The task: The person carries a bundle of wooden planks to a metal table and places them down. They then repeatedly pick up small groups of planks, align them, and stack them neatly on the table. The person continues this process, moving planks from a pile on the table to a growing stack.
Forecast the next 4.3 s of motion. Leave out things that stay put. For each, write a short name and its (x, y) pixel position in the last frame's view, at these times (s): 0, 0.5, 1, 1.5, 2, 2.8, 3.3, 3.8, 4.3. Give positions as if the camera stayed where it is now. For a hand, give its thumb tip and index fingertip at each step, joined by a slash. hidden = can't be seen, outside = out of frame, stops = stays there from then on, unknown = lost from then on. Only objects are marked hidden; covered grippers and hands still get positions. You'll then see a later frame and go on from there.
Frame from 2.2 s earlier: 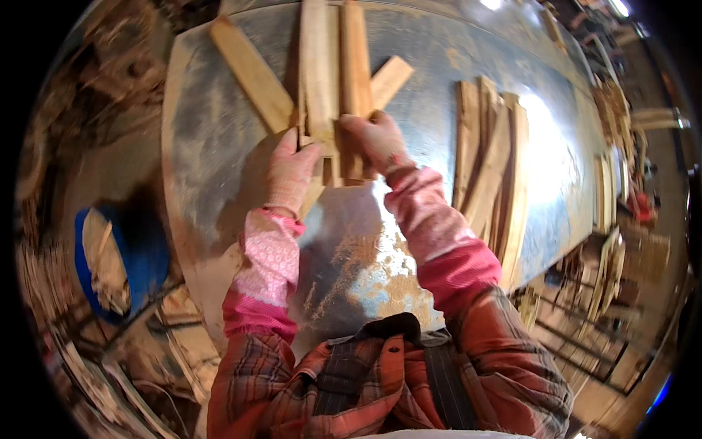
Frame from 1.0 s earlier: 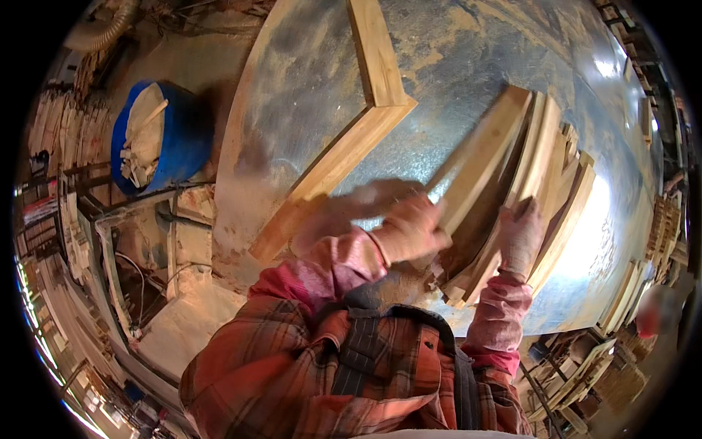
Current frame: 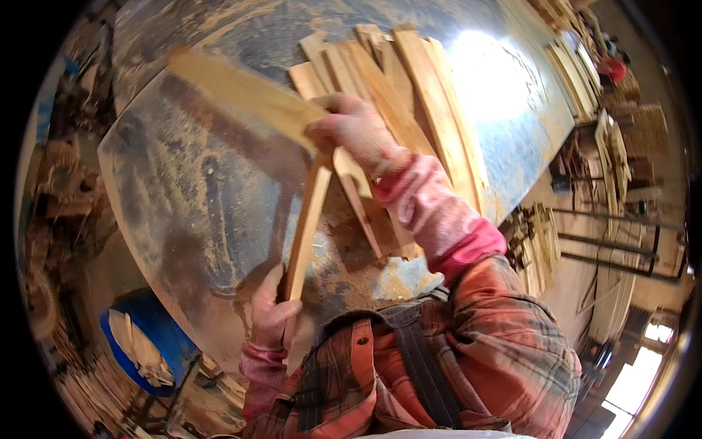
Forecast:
bundle of wooden planks: (400, 126) (410, 136) (445, 137) (473, 175) (479, 193) (483, 209) (491, 187) (510, 171) (555, 222)
wide wooden plank: (252, 97) (423, 114) hidden hidden hidden hidden hidden hidden hidden
long wooden plank: (307, 230) (327, 165) hidden hidden hidden hidden hidden hidden hidden
left hand: (294, 301)/(288, 263) (300, 154)/(294, 152) (400, 133)/(384, 132) (437, 171)/(427, 172) (456, 185)/(448, 179) (472, 185)/(465, 185) (473, 160)/(468, 160) (509, 143)/(496, 143) (574, 201)/(564, 207)
right hand: (314, 126)/(310, 115) (468, 145)/(474, 143) (465, 127)/(460, 132) (494, 203)/(493, 199) (490, 220)/(482, 227) (502, 227)/(485, 220) (519, 210)/(503, 201) (530, 198)/(516, 190) (554, 246)/(550, 239)

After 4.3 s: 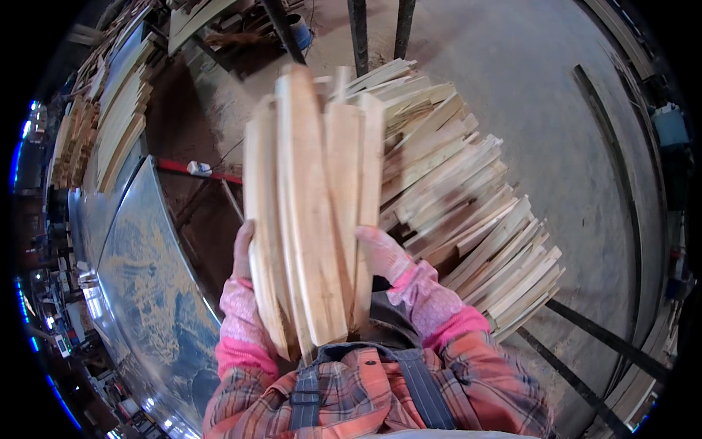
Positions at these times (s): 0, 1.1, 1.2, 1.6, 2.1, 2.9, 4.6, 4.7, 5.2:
bundle of wooden planks: (313, 209) (387, 94) (389, 98) (386, 98) (390, 98) hidden hidden hidden hidden
left hand: (249, 221)/(274, 218) (374, 85)/(366, 76) (376, 92)/(376, 68) (365, 95)/(366, 75) (344, 96)/(343, 71) (406, 337)/(412, 329) (584, 362)/(584, 360) (594, 376)/(592, 373) (607, 356)/(607, 353)
right hand: (357, 228)/(344, 232) (372, 102)/(389, 118) (375, 99)/(394, 114) (424, 153)/(447, 155) (425, 166)/(429, 164) (385, 404)/(386, 402) (541, 425)/(539, 422) (551, 428)/(548, 427) outside

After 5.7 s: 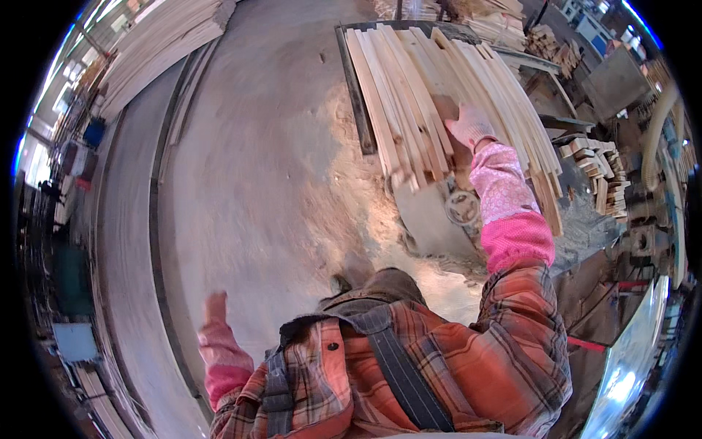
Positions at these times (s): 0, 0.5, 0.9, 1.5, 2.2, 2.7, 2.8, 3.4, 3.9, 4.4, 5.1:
wide row of wooden slats: (466, 99) (444, 101) (441, 108) (445, 88) (446, 96) (444, 80) (444, 80) (444, 80) (444, 80) (444, 80) (449, 124)
small bunch of wooden slats: (389, 99) (389, 99) (389, 99) (389, 99) (384, 94) (377, 98) (379, 95) (442, 22) (450, 49) (463, 40) (463, 40)
left hand: (229, 295)/(226, 294) (337, 46)/(346, 29) (430, 65)/(443, 54) (422, 98)/(427, 103) (509, 93)/(512, 93) (416, 111)/(423, 118) (418, 108)/(426, 116) (451, 10)/(446, 16) (459, 50)/(458, 52) (497, 70)/(508, 66) (516, 106)/(518, 101)
right hand: (451, 123)/(462, 110) (473, 127)/(463, 124) (455, 150)/(449, 146) (327, 120)/(340, 128) (337, 112)/(341, 122) (371, 113)/(356, 120) (368, 103)/(357, 110) (430, 18)/(421, 27) (439, 39)/(444, 48) (386, 64)/(392, 77) (364, 146)/(355, 146)

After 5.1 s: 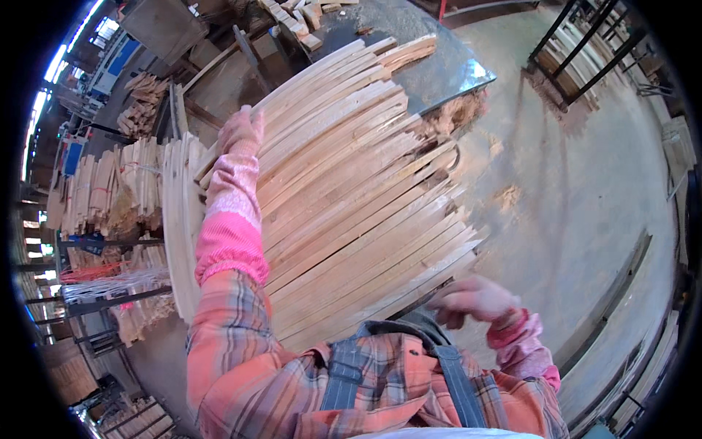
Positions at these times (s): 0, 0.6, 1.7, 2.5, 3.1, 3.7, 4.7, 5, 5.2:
wide row of wooden slats: (340, 198) (332, 182) (307, 164) (307, 192) (311, 184) (308, 198) (314, 243) (319, 257) (319, 261)
left hand: (258, 111)/(246, 111) (234, 137)/(227, 135) (224, 140)/(221, 144) (248, 107)/(239, 111) (250, 103)/(239, 105) (250, 109)/(240, 110) (252, 105)/(239, 103) (242, 96)/(232, 94) (244, 90)/(231, 89)
right hand: (445, 297)/(438, 306) (477, 65)/(478, 72) (475, 201)/(479, 204) (370, 291)/(368, 300) (376, 291)/(374, 288) (371, 302)/(370, 299) (360, 325)/(361, 314) (359, 312)/(357, 313) (364, 309)/(358, 312)

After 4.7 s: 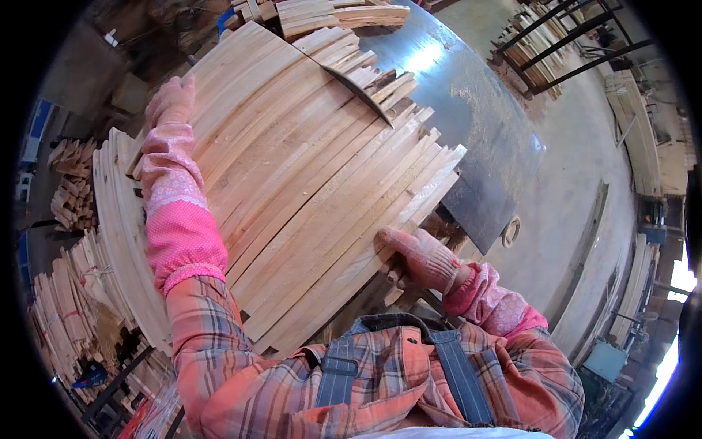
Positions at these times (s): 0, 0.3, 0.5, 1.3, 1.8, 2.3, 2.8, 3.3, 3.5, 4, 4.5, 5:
wide row of wooden slats: (296, 181) (305, 185) (304, 191) (320, 223) (309, 231) (264, 259) (263, 279) (262, 271) (266, 253) (270, 234) (279, 224) (264, 195)
left hand: (191, 75)/(175, 83) (179, 70)/(165, 78) (179, 67)/(164, 76) (207, 100)/(191, 104) (216, 128)/(203, 132) (158, 173)/(154, 180) (139, 193)/(135, 195) (139, 185)/(137, 191) (138, 178)/(135, 182) (153, 150)/(148, 164) (171, 130)/(166, 140) (174, 122)/(171, 133)
right hand: (389, 270)/(383, 256) (382, 250)/(377, 256) (384, 250)/(377, 258) (405, 299)/(401, 284) (409, 293)/(405, 304) (396, 345)/(374, 332) (423, 345)/(401, 345) (433, 328)/(412, 333) (430, 319)/(412, 327) (416, 304)/(403, 318) (420, 299)/(418, 318) (399, 286)/(405, 298)

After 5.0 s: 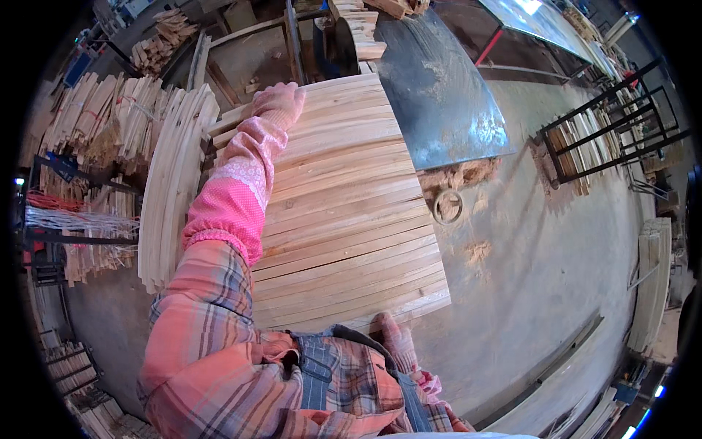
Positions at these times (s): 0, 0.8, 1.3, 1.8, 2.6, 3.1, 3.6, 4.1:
wide row of wooden slats: (335, 203) (306, 112) (292, 78) (286, 64) (276, 53) (295, 107) (298, 174) (294, 198)
left hand: (302, 90)/(291, 93) (288, 33)/(281, 37) (283, 9)/(276, 12) outside (283, 3)/(277, 8) (294, 32)/(285, 34) (300, 68)/(287, 66) (247, 120)/(267, 83)
right hand: (377, 320)/(372, 330) (335, 207)/(337, 211) (310, 122)/(302, 134) (297, 67)/(289, 82) (307, 111)/(302, 131) (347, 197)/(335, 218) (357, 303)/(367, 303) (387, 310)/(375, 331)

